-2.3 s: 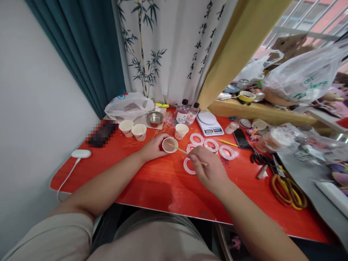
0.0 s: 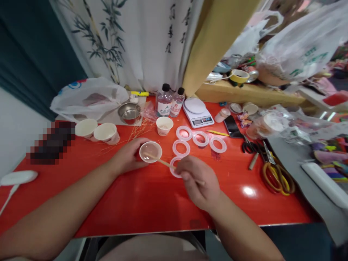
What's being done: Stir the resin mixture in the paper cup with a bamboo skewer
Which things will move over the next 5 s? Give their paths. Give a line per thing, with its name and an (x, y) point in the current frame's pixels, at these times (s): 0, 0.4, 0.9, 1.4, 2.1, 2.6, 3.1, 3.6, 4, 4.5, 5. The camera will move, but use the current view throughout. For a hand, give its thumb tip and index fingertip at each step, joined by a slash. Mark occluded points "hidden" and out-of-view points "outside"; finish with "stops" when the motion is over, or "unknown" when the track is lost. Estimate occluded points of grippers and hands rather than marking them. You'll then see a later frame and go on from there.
bamboo skewer: (175, 169) (195, 161) (185, 160) (181, 164) (185, 156) (177, 141) (180, 126) (202, 120) (177, 141) (175, 130) (198, 119)
paper cup of resin mixture: (151, 152) (149, 154) (152, 155) (152, 153) (150, 148) (146, 143) (140, 136) (142, 138) (145, 141) stops
left hand: (151, 162)/(152, 145) (151, 163)/(151, 146) (153, 163)/(154, 146) (152, 161)/(154, 145) (150, 156)/(150, 139) (147, 151)/(144, 133) (146, 145)/(137, 129) (148, 146)/(139, 130) (147, 150)/(142, 132) (149, 151)/(143, 133) (150, 150)/(143, 132)
right hand: (183, 173)/(176, 177) (215, 161)/(202, 171) (191, 163)/(189, 173) (188, 162)/(184, 170) (200, 153)/(192, 160) (180, 137)/(175, 149) (196, 114)/(192, 122) (227, 107)/(221, 118) (183, 139)/(179, 148) (190, 117)/(188, 126) (224, 105)/(217, 116)

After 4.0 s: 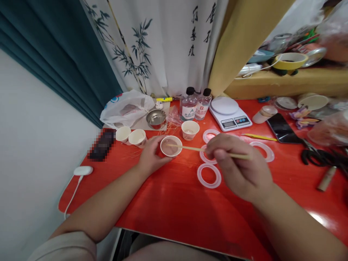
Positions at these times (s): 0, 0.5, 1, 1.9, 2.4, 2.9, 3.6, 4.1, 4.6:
bamboo skewer: (208, 151) (203, 136) (233, 124) (203, 141) (213, 142) (231, 144) (210, 141) (213, 142) (217, 144)
paper cup of resin mixture: (171, 146) (172, 148) (172, 146) (175, 151) stops
left hand: (173, 155)/(169, 138) (175, 157)/(170, 139) (176, 156)/(169, 137) (177, 161)/(174, 143) stops
right hand: (215, 148)/(210, 159) (221, 122)/(219, 131) (272, 106)/(262, 120) (216, 124)/(215, 135) unknown

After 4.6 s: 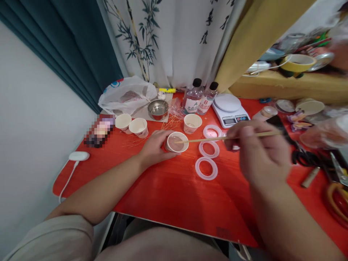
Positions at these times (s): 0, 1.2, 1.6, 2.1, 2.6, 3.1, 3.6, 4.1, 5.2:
bamboo skewer: (226, 138) (222, 151) (223, 156) (224, 156) (225, 156) (222, 156) (223, 158) (224, 158) (221, 159)
paper cup of resin mixture: (177, 143) (182, 150) stops
left hand: (178, 155)/(177, 135) (182, 158)/(184, 143) stops
right hand: (244, 127)/(238, 137) (234, 146)/(223, 158) (233, 148)/(224, 160) (235, 151)/(225, 165) (236, 152)/(225, 165) (237, 150)/(225, 163) (235, 150)/(224, 162) (236, 150)/(224, 163) (234, 152)/(224, 164)

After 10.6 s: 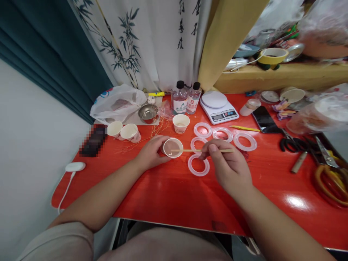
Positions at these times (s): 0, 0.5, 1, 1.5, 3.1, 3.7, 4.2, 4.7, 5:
bamboo skewer: (200, 151) (199, 150) (202, 150) (199, 145) (229, 111) (196, 141) (211, 123) (226, 109) (189, 136)
paper cup of resin mixture: (173, 148) (172, 148) (172, 148) (171, 146) (167, 143) stops
left hand: (171, 156)/(173, 141) (170, 156)/(173, 141) (170, 156)/(172, 140) (172, 156)/(171, 139) (170, 154)/(167, 135) (171, 155)/(170, 138) stops
right hand: (211, 143)/(205, 154) (211, 143)/(204, 153) (214, 142)/(207, 153) (215, 131)/(210, 141) (246, 96)/(253, 107) (211, 128)/(210, 136) (236, 106)/(234, 116) (255, 90)/(254, 103) (203, 125)/(202, 135)

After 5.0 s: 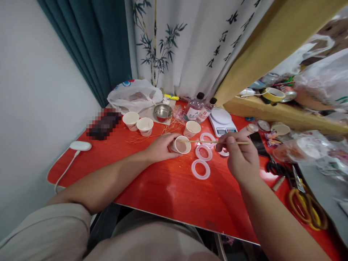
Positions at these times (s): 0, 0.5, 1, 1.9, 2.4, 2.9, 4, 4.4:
bamboo skewer: (212, 142) (227, 138) (243, 130) (229, 139) (247, 134) (212, 147) (211, 150) (217, 152)
right hand: (230, 136)/(222, 143) (244, 129)/(241, 136) (270, 120)/(267, 128) (253, 129)/(247, 138) (271, 123)/(267, 133) (222, 140)/(215, 148) (225, 142)/(217, 149) (224, 145)/(215, 154)

